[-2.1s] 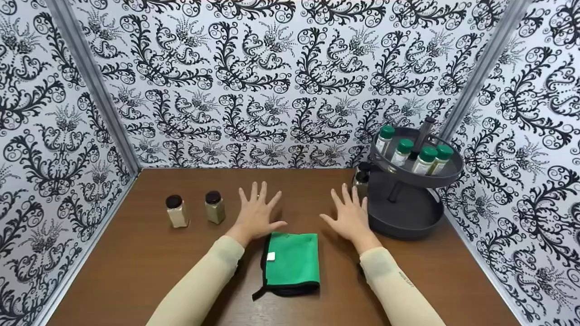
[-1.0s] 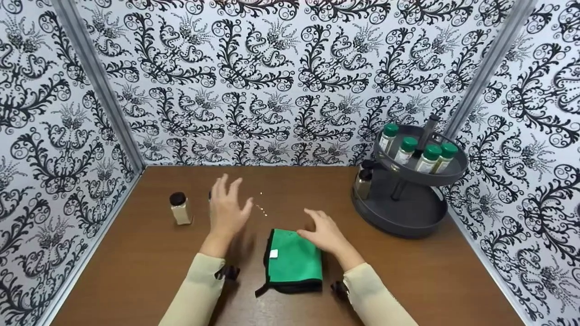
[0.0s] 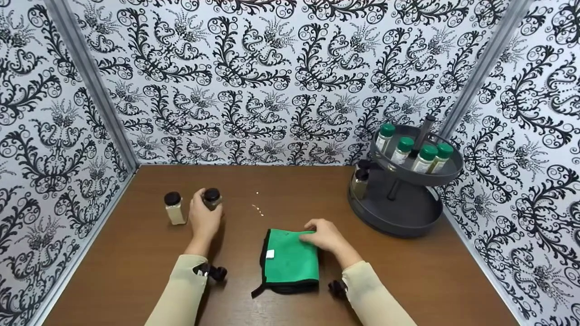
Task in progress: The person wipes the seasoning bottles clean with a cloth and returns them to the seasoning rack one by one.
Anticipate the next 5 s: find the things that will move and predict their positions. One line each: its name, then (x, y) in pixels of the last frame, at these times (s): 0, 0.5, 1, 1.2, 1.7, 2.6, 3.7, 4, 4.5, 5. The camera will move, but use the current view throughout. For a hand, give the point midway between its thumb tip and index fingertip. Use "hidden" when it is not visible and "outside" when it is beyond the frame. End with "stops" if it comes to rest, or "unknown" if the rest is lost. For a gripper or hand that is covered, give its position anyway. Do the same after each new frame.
black-capped seasoning bottle: (211, 201) (212, 201) (212, 201) (212, 201) (223, 201) (271, 210) (286, 222) (286, 223) (282, 223) (280, 221)
green cloth with black trim: (292, 260) (292, 260) (292, 257) (294, 253) (298, 239) (313, 236) (307, 211) (297, 205) (293, 213) (296, 229)
left hand: (213, 198) (214, 203) (215, 205) (215, 205) (227, 205) (274, 216) (293, 230) (293, 230) (290, 229) (288, 227)
right hand: (303, 236) (307, 245) (305, 240) (307, 234) (311, 220) (325, 214) (320, 205) (308, 210) (303, 216) (303, 217)

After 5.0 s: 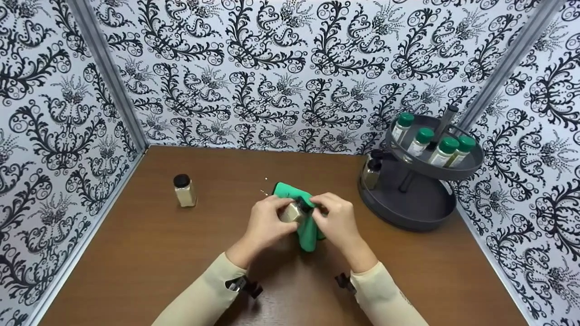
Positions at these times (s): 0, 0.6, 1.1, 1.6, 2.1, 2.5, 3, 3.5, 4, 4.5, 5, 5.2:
green cloth with black trim: (306, 217) (302, 207) (302, 204) (303, 206) (301, 213) (301, 214) (300, 207) (300, 207) (299, 207) (300, 207) (302, 203) (305, 221)

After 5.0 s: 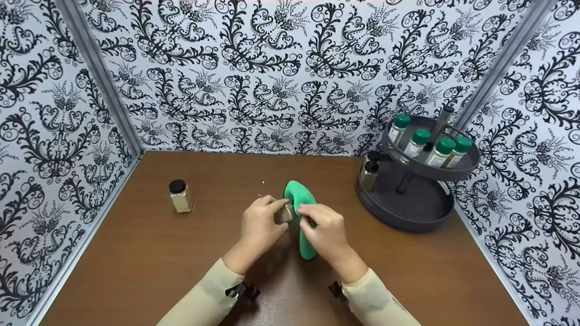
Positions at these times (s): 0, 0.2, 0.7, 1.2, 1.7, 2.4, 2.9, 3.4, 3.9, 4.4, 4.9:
green cloth with black trim: (300, 206) (303, 225) (302, 226) (302, 227) (302, 228) (304, 232) (310, 199) (302, 200) (302, 205) (303, 206) (300, 220)
right hand: (302, 213) (308, 210) (308, 211) (307, 210) (308, 210) (314, 218) (316, 205) (313, 211) (313, 219) (315, 216) (310, 213)

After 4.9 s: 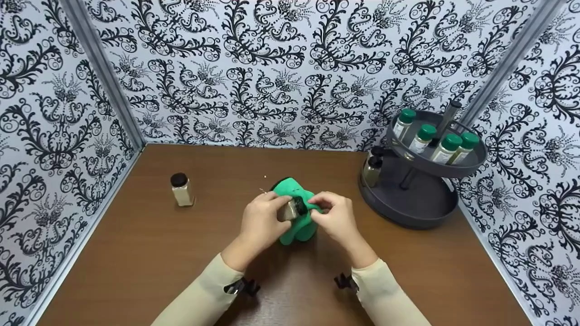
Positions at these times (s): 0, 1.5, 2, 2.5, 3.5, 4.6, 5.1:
green cloth with black trim: (302, 216) (303, 202) (307, 217) (307, 215) (302, 218) (305, 220) (307, 217)

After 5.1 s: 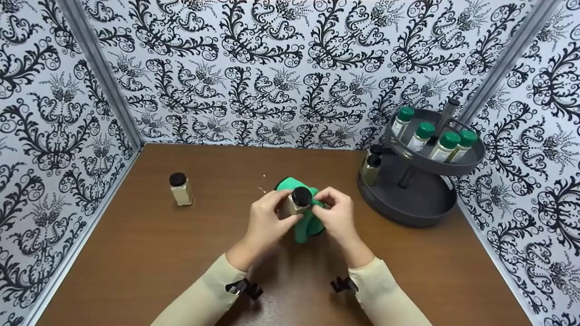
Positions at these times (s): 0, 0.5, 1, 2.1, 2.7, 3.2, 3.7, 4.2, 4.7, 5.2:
green cloth with black trim: (306, 216) (308, 211) (308, 211) (311, 198) (311, 199) (301, 232) (307, 208) (310, 188) (303, 233) (309, 186)

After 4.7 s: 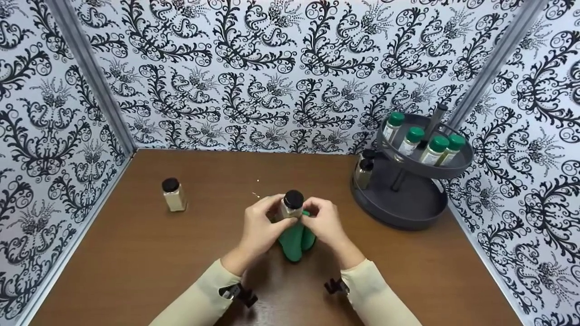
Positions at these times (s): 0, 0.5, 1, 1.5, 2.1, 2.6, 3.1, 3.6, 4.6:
green cloth with black trim: (296, 237) (302, 190) (300, 221) (296, 234) (303, 185) (293, 237) (301, 211) (302, 188) (293, 240)
right hand: (301, 216) (310, 206) (307, 207) (303, 213) (312, 205) (302, 215) (306, 207) (313, 202) (304, 214)

